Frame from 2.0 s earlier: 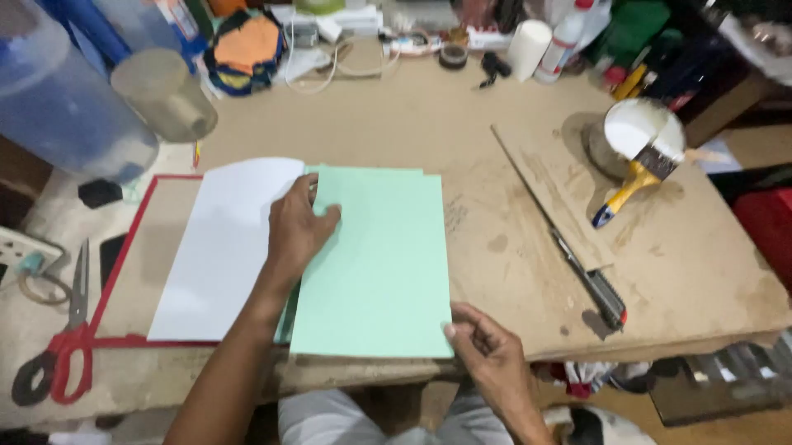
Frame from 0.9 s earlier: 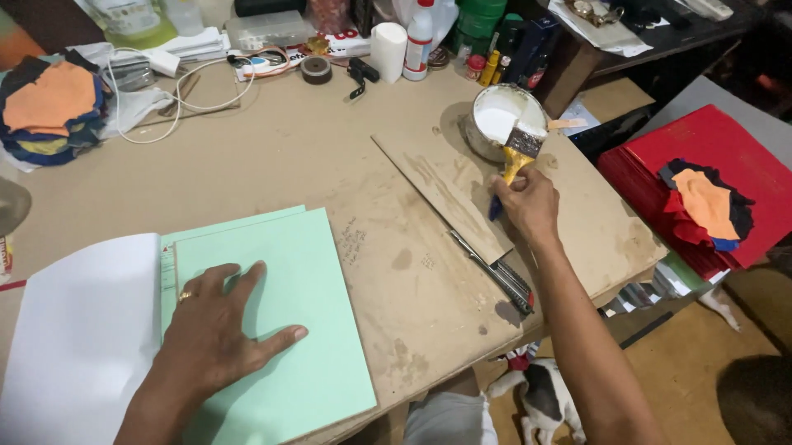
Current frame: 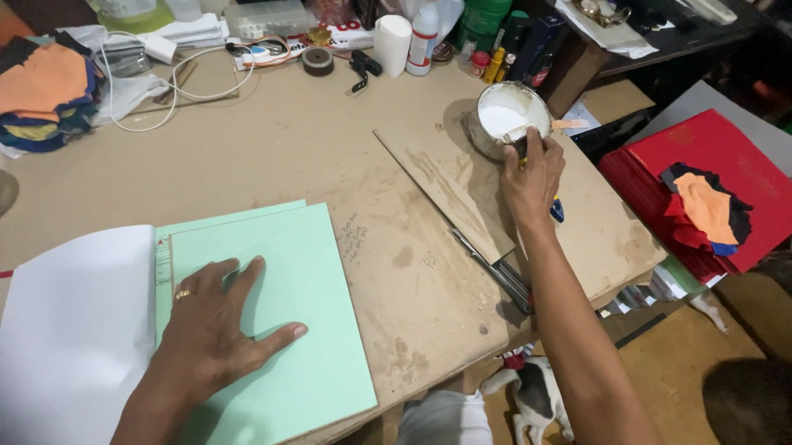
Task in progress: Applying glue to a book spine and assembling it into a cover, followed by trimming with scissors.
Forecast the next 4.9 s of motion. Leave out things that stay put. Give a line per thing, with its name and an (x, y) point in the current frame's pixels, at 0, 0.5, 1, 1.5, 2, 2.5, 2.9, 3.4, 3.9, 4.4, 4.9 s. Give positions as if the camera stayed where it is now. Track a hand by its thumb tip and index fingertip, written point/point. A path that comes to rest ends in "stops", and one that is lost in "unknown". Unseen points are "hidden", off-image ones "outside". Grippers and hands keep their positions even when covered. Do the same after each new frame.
left hand: (300, 328)/(259, 265) (299, 328)/(258, 267) (324, 294)/(291, 242) (332, 319)/(292, 244) (328, 323)/(290, 243) (327, 327)/(291, 241) (336, 330)/(292, 232) (332, 334)/(302, 243) (337, 343)/(303, 237) stops
right hand: (508, 149)/(530, 128) (505, 157)/(510, 149) (415, 257)/(405, 233) (338, 224)/(320, 199) (343, 223)/(322, 200) (349, 249)/(321, 224) (359, 281)/(338, 252) (359, 266)/(335, 240) (368, 316)/(338, 287) (395, 375)/(361, 356) (410, 377)/(383, 354)

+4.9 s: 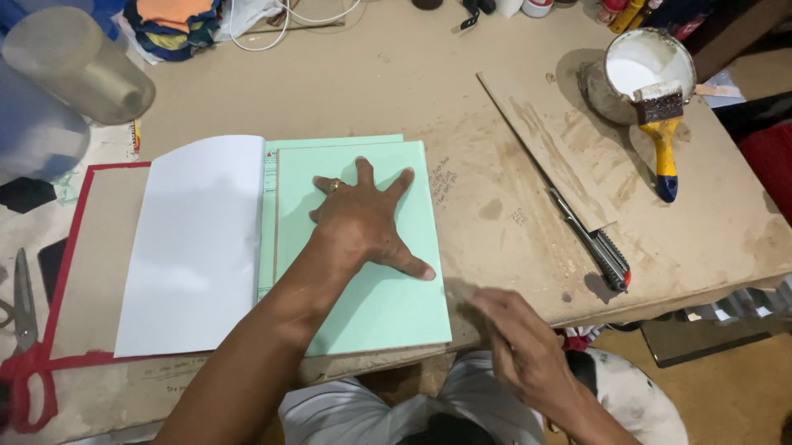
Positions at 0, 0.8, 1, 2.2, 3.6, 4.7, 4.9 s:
yellow-handled paintbrush: (662, 138) (665, 121) (660, 114) (652, 124) (660, 140) stops
left hand: (432, 280)/(407, 170) (423, 276)/(405, 173) (428, 274)/(405, 166) (431, 279)/(406, 171) (421, 251)/(405, 164) (425, 269)/(409, 162) (427, 271)/(411, 168)
right hand: (492, 326)/(475, 296) (632, 123)/(666, 87) (643, 113)/(681, 84) (638, 113)/(665, 91) (439, 169)/(419, 141) (460, 243)/(433, 218) (455, 215)/(431, 186)

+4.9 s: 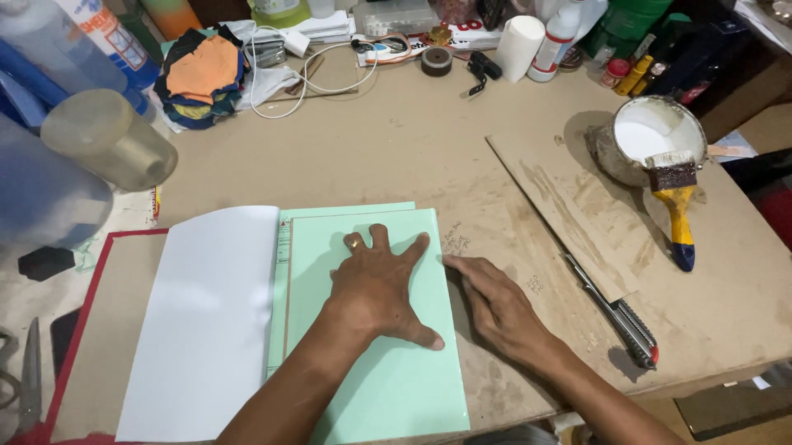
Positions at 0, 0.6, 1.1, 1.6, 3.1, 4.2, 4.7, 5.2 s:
left hand: (442, 351)/(423, 237) (443, 353)/(424, 236) (443, 351)/(424, 235) (438, 330)/(424, 241) (436, 353)/(418, 240) (396, 429)/(407, 382) (401, 255)/(392, 199) (396, 251)/(385, 222)
right hand: (469, 285)/(443, 256) (478, 332)/(452, 311) (490, 317)/(457, 295) (476, 360)/(458, 339) (526, 413)/(498, 399) (519, 394)/(518, 348) (519, 388)/(521, 347) (524, 384)/(523, 352)

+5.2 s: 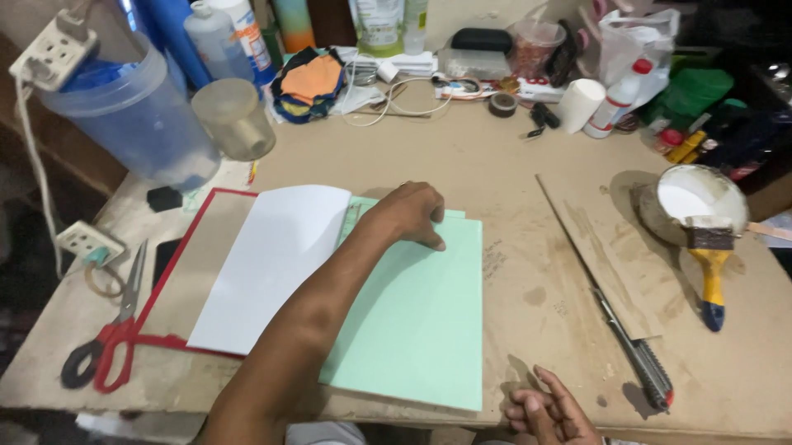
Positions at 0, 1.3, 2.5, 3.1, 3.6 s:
loose green paper sheet: (411, 307) (405, 304) (429, 313) (532, 355) (432, 343)
left hand: (440, 250)/(434, 225) (376, 366)/(331, 322) (400, 313)/(410, 274) (471, 290)/(506, 233) (318, 343)/(366, 292)
right hand: (533, 395)/(536, 369) (528, 404)/(534, 368) (552, 397)/(568, 358) (507, 337)/(536, 297) (535, 310)/(587, 220)

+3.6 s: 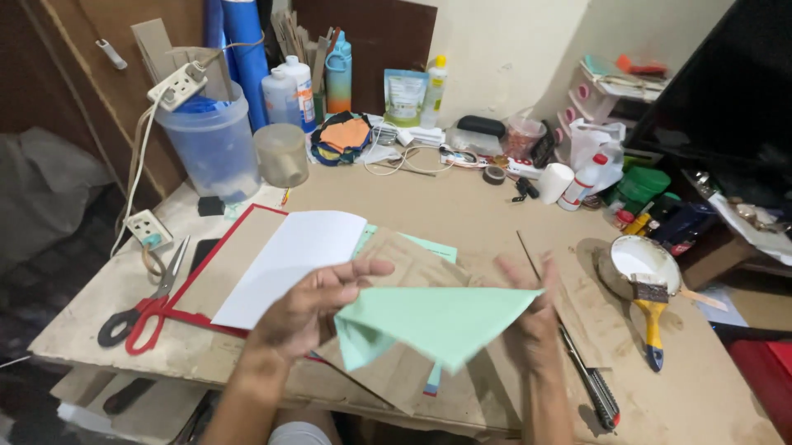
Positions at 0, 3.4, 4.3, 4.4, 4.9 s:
loose green paper sheet: (433, 321) hidden (513, 375) (477, 371) (405, 376)
open book with red cover: (316, 274) (380, 292) (379, 283) stops
left hand: (357, 294)/(391, 271) (453, 351)/(440, 320) (394, 390)/(409, 345) (332, 360)/(380, 348) (340, 353)/(343, 349)

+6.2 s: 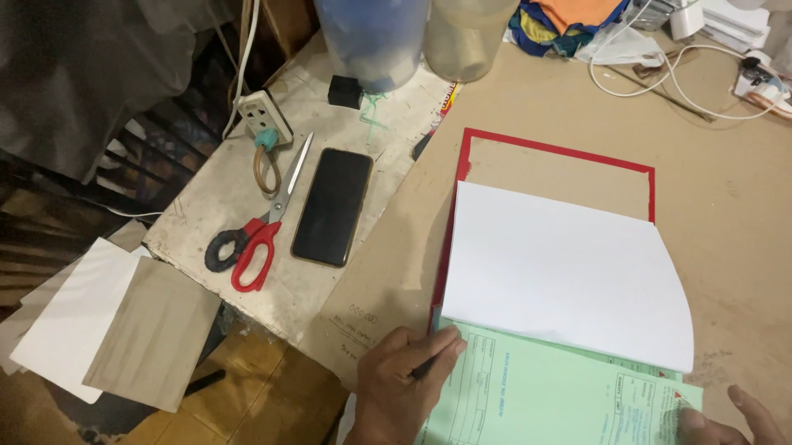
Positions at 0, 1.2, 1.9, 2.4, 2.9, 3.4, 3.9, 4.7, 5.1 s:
loose green paper sheet: (559, 402) (561, 422) (539, 412) (532, 409) (538, 419) (533, 423) (529, 419) (538, 423) (546, 425)
left hand: (458, 352)/(459, 335) (458, 346)/(456, 331) (441, 365)/(438, 333) (430, 363)/(425, 331) (451, 371)/(450, 354) (559, 423)/(570, 376) (558, 428)/(550, 397) (554, 430)/(548, 397) (539, 421)/(524, 371)
right hand: (666, 424)/(679, 422) (684, 405)/(729, 384) (678, 402)/(724, 383) (671, 397)/(721, 376) (669, 393)/(716, 374) (669, 400)/(723, 376) (608, 421)/(600, 366) (668, 419)/(674, 390) (621, 410)/(627, 376)

